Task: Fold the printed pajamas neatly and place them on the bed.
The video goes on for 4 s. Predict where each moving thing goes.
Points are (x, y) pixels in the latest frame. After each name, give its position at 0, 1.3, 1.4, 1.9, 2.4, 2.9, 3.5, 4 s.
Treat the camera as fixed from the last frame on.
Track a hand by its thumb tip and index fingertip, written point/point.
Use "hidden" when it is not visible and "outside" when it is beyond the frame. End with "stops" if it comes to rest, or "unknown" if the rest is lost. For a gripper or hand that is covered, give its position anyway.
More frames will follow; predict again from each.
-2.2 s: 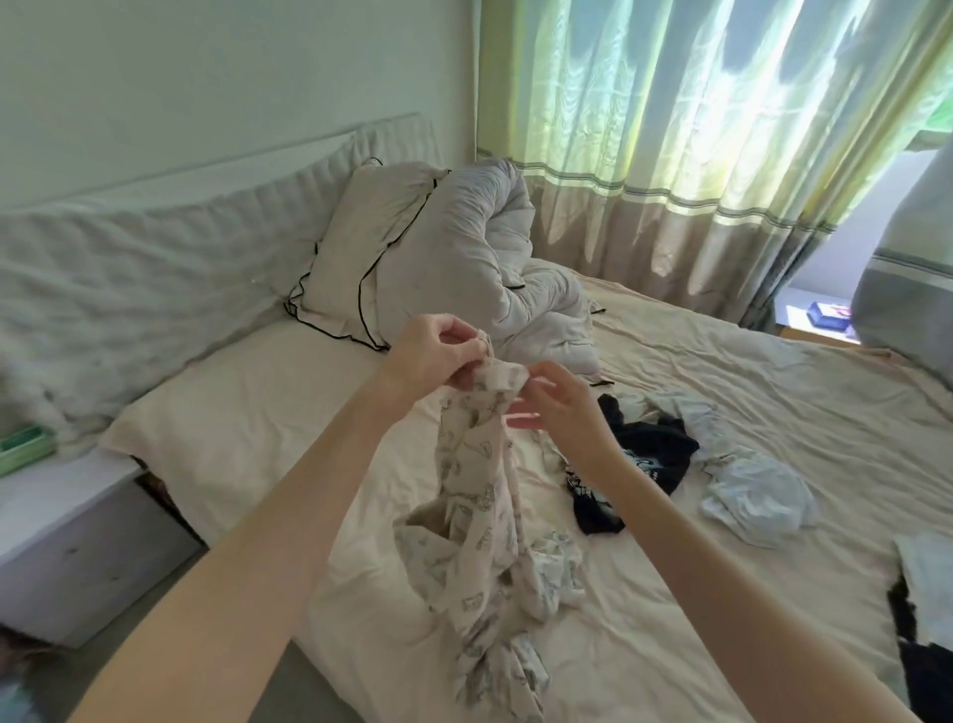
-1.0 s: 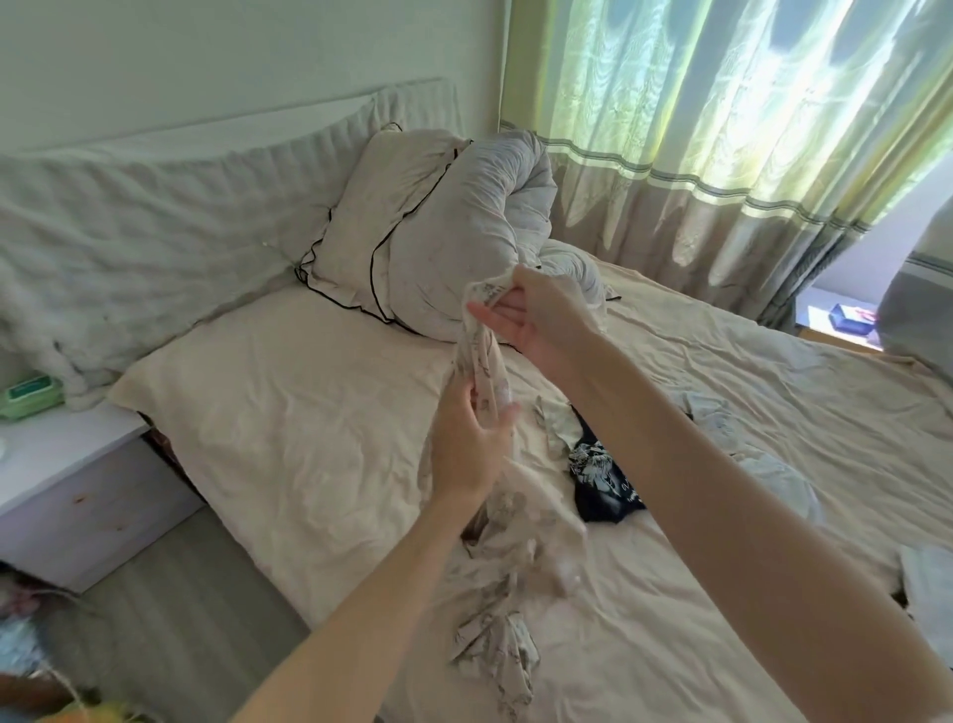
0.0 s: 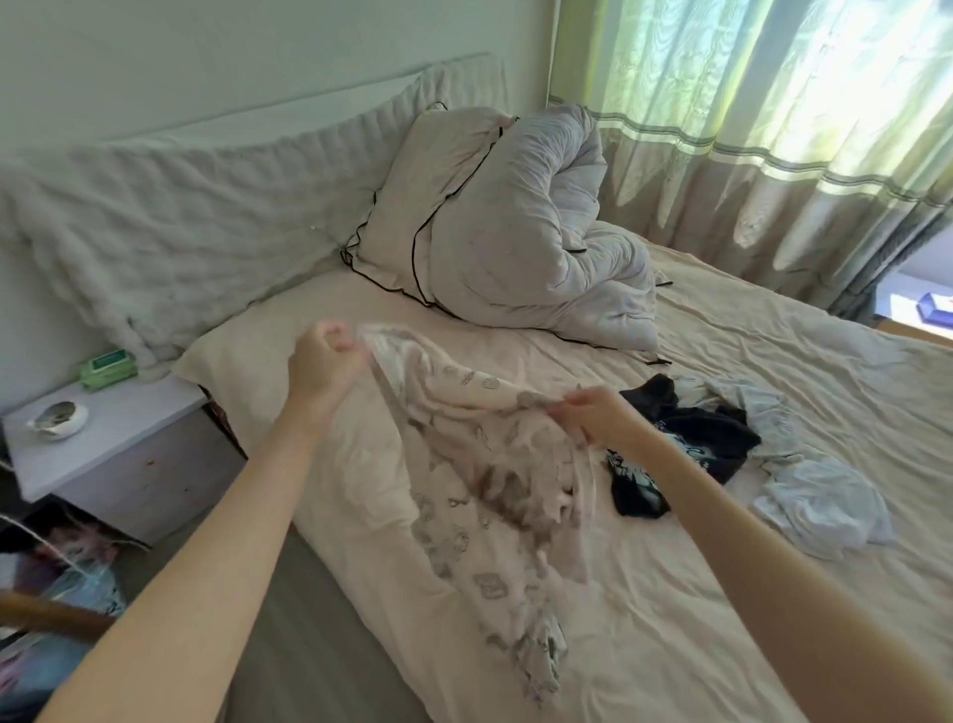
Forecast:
cream printed pajama shirt: (499, 484) (481, 456) (484, 471) (493, 500) (484, 478) (495, 467) (483, 463) (447, 405)
left hand: (369, 343)/(349, 334) (442, 308)/(443, 320) (438, 332)/(436, 333) (468, 386)/(473, 396) (430, 312)/(451, 329) (452, 365)/(428, 268) (344, 286)/(372, 277) (329, 182)/(326, 183)
right hand: (545, 408)/(557, 429) (532, 460)/(520, 459) (543, 419)/(529, 429) (503, 376)/(515, 390) (560, 399)/(564, 417) (565, 301)/(563, 322) (554, 275)/(548, 263) (600, 203)/(592, 199)

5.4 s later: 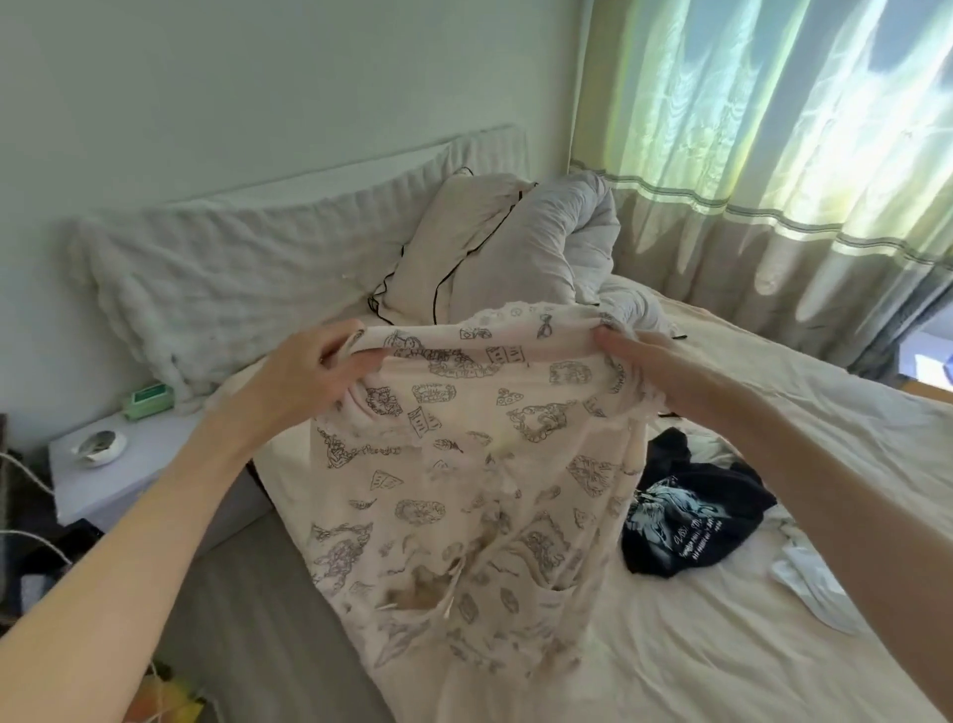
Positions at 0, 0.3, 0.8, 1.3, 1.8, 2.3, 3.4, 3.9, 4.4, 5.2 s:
cream printed pajama shirt: (479, 492) (451, 521) outside (381, 648) (438, 486) (443, 503) (444, 525) (445, 534) stops
left hand: (392, 348)/(384, 362) (329, 384)/(344, 412) (176, 502)/(120, 578) (309, 405)/(269, 445) (401, 368)/(384, 392) (413, 421)/(407, 407) (390, 553)/(389, 553) (360, 609)/(347, 592) (315, 613)/(313, 625) (427, 588)/(426, 595)
right hand: (588, 333)/(571, 352) (590, 392)/(560, 396) (574, 481)/(603, 519) (516, 438)/(499, 441) (488, 388)/(483, 384) (503, 427)/(509, 419) (535, 619)/(534, 634) (538, 663)/(543, 671) (558, 678)/(572, 683) (433, 611)/(432, 608)

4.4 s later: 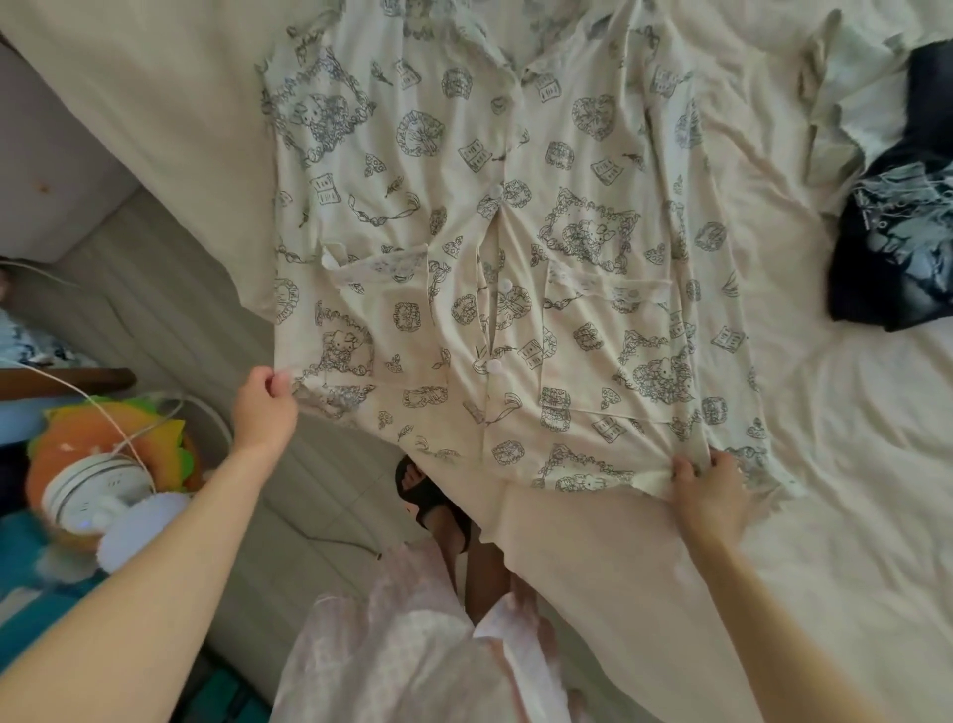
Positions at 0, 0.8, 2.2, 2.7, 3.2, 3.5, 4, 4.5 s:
left hand: (277, 371)/(280, 381) (478, 338)/(474, 347) (451, 356)/(462, 346) (457, 357)/(474, 345) (469, 354)/(453, 341) (448, 363)/(443, 351) (513, 474)/(532, 431) (573, 500)/(578, 481)
right hand: (686, 460)/(700, 459) (489, 372)/(487, 366) (478, 353)/(478, 356) (474, 360)/(470, 365) (477, 359)/(473, 364) (507, 363)/(498, 360) (650, 453)/(655, 464) (746, 460)/(763, 472)

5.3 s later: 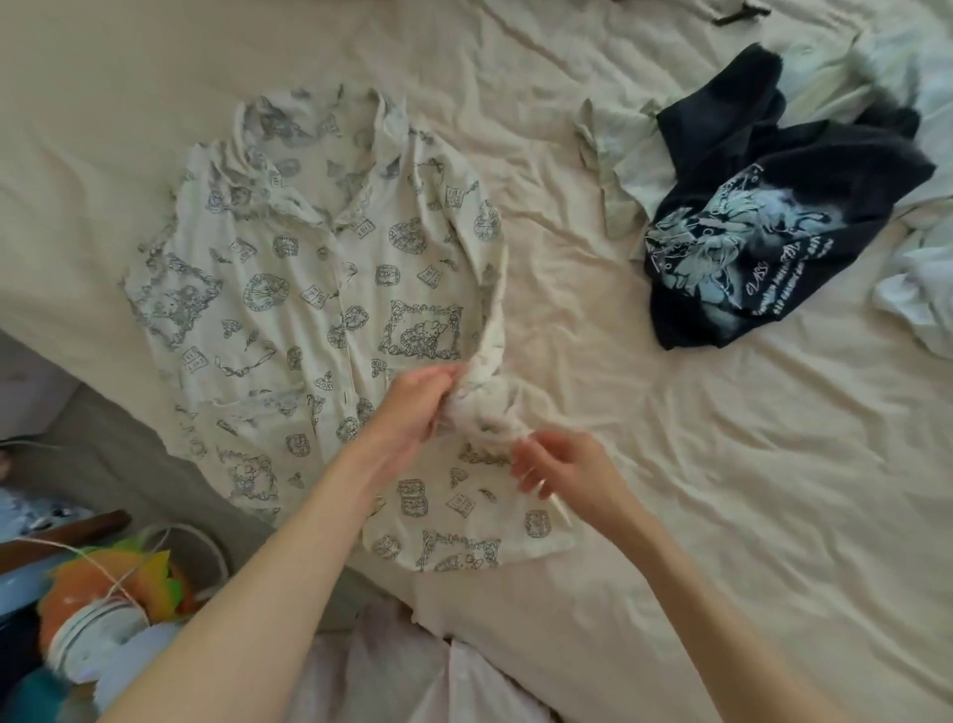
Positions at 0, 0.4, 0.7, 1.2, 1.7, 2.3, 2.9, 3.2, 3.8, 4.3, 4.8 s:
cream printed pajama shirt: (350, 335) (339, 343) (348, 343) (337, 335) (366, 331) (383, 308) (376, 313) (368, 305) (332, 337) stops
left hand: (451, 385)/(476, 377) (346, 346)/(334, 337) (382, 282)/(372, 288) (341, 229)/(346, 240) (424, 180)/(424, 206) (465, 133)/(461, 133) (450, 182)/(427, 167) (402, 331)/(390, 318) (310, 421)/(320, 426) (312, 455)/(326, 443) (326, 455)/(319, 443)
right hand: (519, 440)/(509, 463) (448, 357)/(435, 380) (430, 358)/(445, 340) (428, 311)/(426, 310) (523, 273)/(509, 295) (523, 255)/(519, 258) (515, 266)/(509, 273) (476, 339)/(485, 336) (374, 449)/(372, 459) (378, 468)/(378, 472) (365, 471)/(371, 472)

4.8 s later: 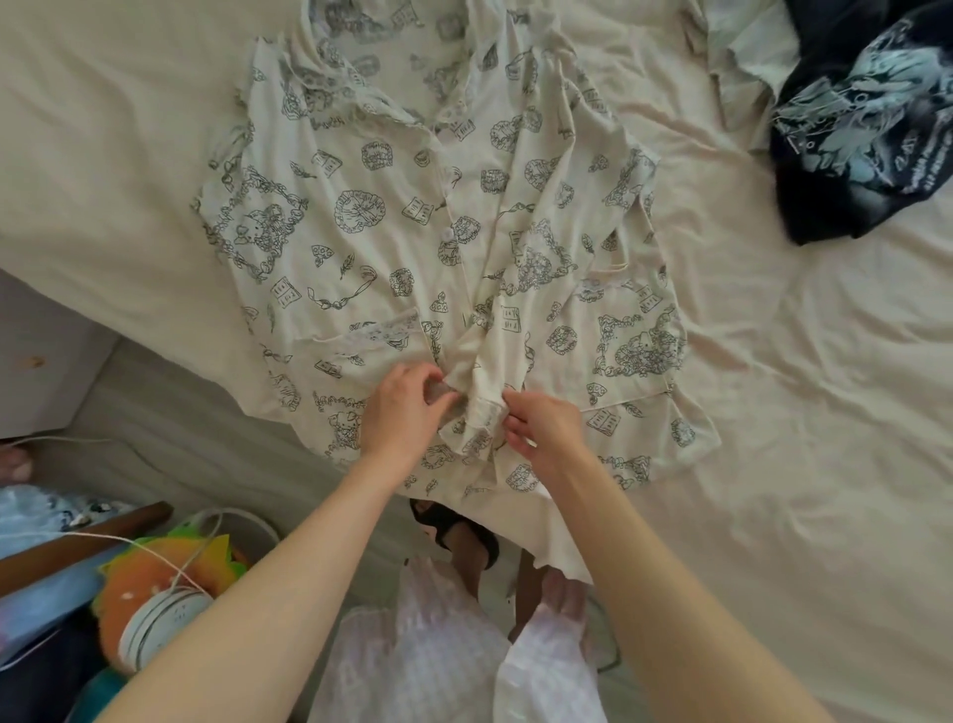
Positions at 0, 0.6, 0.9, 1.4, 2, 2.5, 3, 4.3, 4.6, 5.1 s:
cream printed pajama shirt: (454, 253) (456, 247) (454, 256) (457, 254) (454, 258) (455, 258) (472, 251) (388, 209) (356, 205) (398, 236)
left hand: (453, 384)/(439, 373) (396, 370)/(403, 372) (439, 368)/(425, 352) (446, 382)/(437, 373) (393, 369)/(394, 368) (384, 422)/(364, 386) (205, 263)/(197, 240) outside/(8, 140) (250, 261)/(260, 219) (216, 299)/(216, 301)
right hand: (499, 397)/(504, 399) (509, 405)/(510, 413) (496, 392)/(499, 406) (505, 406)/(502, 411) (488, 411)/(487, 419) (489, 421)/(501, 433) (374, 281)/(375, 237) (313, 213)/(324, 216) (381, 250)/(384, 272) (323, 301)/(321, 311)

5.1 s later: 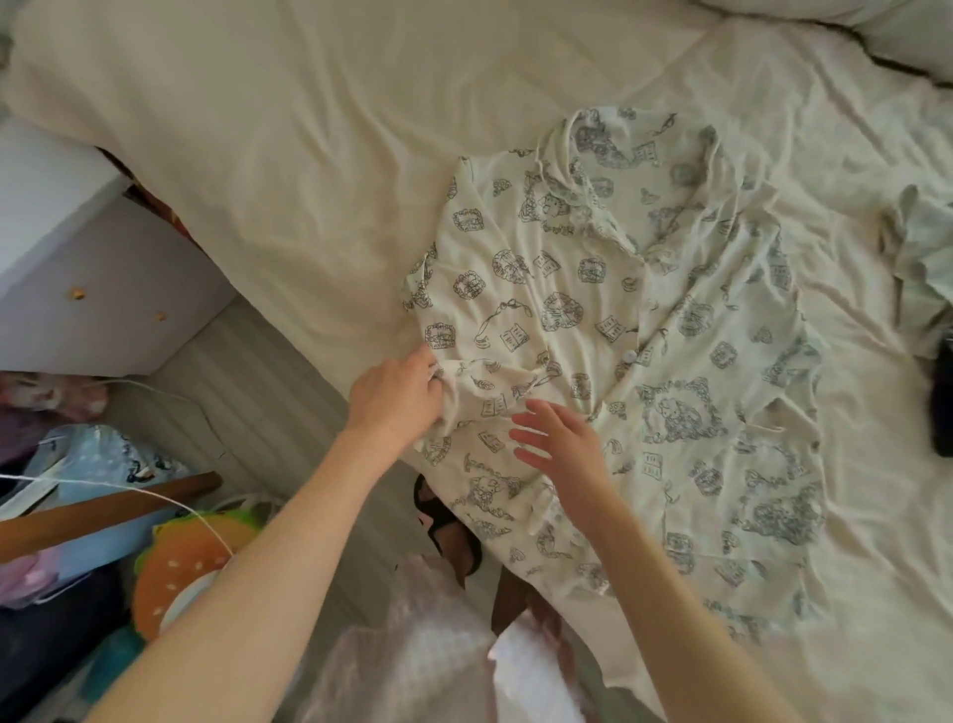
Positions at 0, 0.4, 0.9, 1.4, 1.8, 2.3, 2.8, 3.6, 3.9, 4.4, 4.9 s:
cream printed pajama shirt: (618, 365) (631, 366) (638, 369) (675, 388) (657, 388) (639, 377) (618, 346) (614, 351) (613, 356) (631, 370) (636, 368)
left hand: (434, 367)/(426, 365) (667, 480)/(672, 446) (590, 457)/(574, 448) (704, 565)/(697, 555) (569, 471)/(567, 457) (504, 328)/(509, 331) (449, 327)/(449, 325) (506, 367)/(507, 363) (541, 401)/(545, 400) (593, 445)/(600, 455) (492, 460)/(471, 440)
right hand: (532, 400)/(518, 403) (727, 478)/(660, 470) (658, 452)/(647, 463) (792, 543)/(787, 535) (780, 443)/(784, 428) (595, 209)/(589, 228) (514, 160)/(512, 168) (563, 248)/(565, 249) (664, 363)/(671, 359) (728, 448)/(737, 460) (730, 472)/(741, 431)

